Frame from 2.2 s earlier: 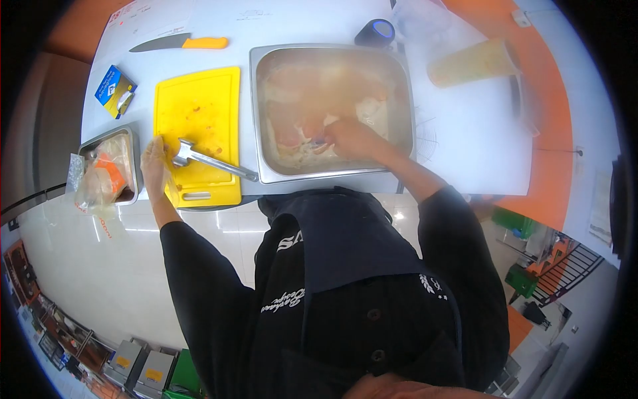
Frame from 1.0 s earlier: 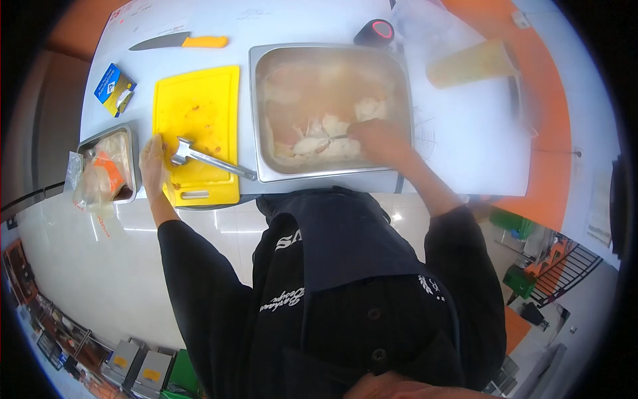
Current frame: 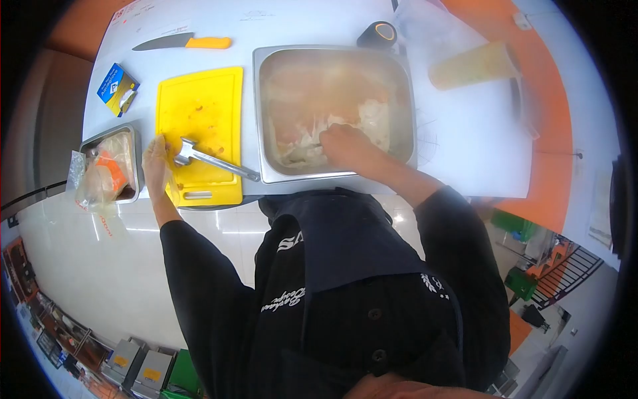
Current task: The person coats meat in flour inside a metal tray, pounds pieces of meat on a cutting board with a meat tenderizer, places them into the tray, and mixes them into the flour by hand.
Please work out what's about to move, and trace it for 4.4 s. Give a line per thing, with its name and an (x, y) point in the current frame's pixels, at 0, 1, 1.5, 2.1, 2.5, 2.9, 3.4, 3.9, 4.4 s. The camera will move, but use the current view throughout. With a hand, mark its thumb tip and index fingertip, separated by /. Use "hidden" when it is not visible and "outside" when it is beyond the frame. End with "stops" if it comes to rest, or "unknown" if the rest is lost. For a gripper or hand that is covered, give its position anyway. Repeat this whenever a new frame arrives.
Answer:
metal spoon: (309, 148) (359, 113) (307, 148) (299, 134) (314, 136) (350, 104) (354, 124) (365, 118) (353, 117)
right hand: (330, 150)/(332, 148) (376, 125)/(366, 116) (338, 151)/(333, 146) (322, 133)/(319, 129) (338, 132)/(333, 132) (380, 115)/(368, 105) (387, 132)/(379, 126) (390, 128)/(385, 121) (383, 122)/(383, 118)

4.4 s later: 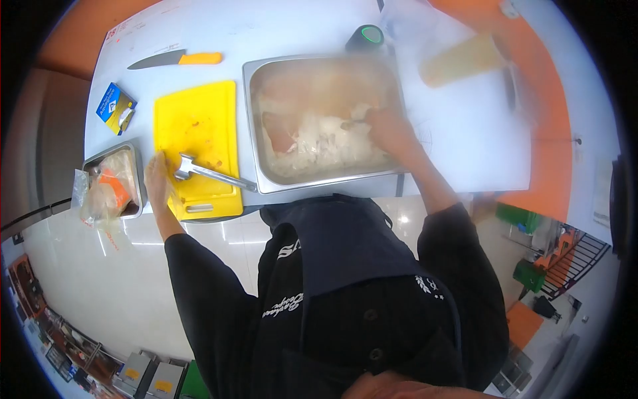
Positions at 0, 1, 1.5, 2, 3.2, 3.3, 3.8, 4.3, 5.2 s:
metal spoon: (345, 123) (355, 95) (337, 111) (326, 121) (308, 155) (306, 154) (297, 147) (302, 155) (313, 159)
right hand: (374, 126)/(374, 122) (364, 98)/(363, 98) (353, 120)/(344, 111) (351, 129)/(345, 122) (328, 148)/(329, 154) (330, 148)/(330, 154) (337, 147)/(332, 143) (322, 153)/(323, 151) (336, 157)/(336, 158)

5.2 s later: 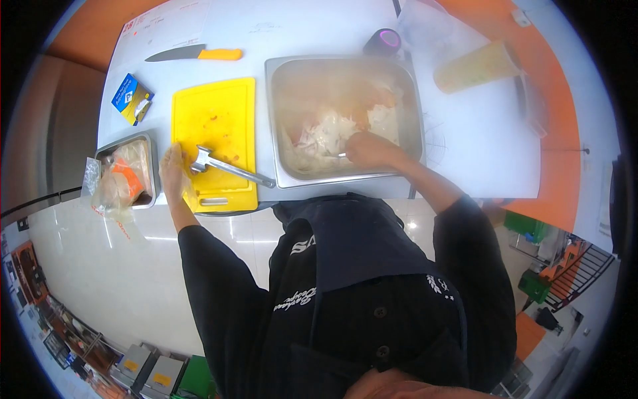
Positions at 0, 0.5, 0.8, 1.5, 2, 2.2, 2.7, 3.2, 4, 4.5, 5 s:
metal spoon: (331, 157) (313, 132) (314, 134) (328, 157) (324, 152) (330, 146) (354, 143) (365, 152) (322, 150) (315, 149) (337, 119)
right hand: (353, 156)/(353, 157) (355, 135)/(353, 135) (354, 134)/(350, 128) (363, 160)/(359, 155) (347, 149)/(348, 149) (367, 143)/(361, 140) (383, 145)/(382, 142) (389, 151)/(388, 152) (339, 150)/(340, 149) (356, 147)/(354, 149) (359, 123)/(354, 115)

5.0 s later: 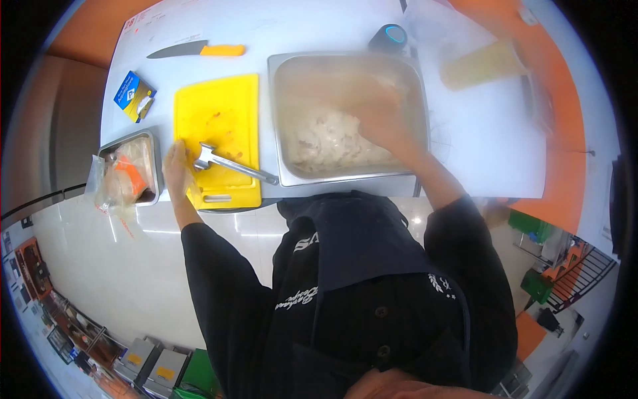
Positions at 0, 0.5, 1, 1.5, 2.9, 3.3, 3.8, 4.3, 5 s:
metal spoon: (341, 117) (341, 139) (329, 104) (305, 101) (323, 99) (328, 103) (319, 124) (322, 127) (332, 104)
right hand: (363, 121)/(358, 113) (365, 143)/(366, 144) (353, 110)/(349, 108) (328, 101)/(328, 99) (349, 105)/(338, 93) (347, 113)/(344, 108) (344, 131)/(341, 128) (343, 130)/(342, 132) (356, 108)/(355, 104)

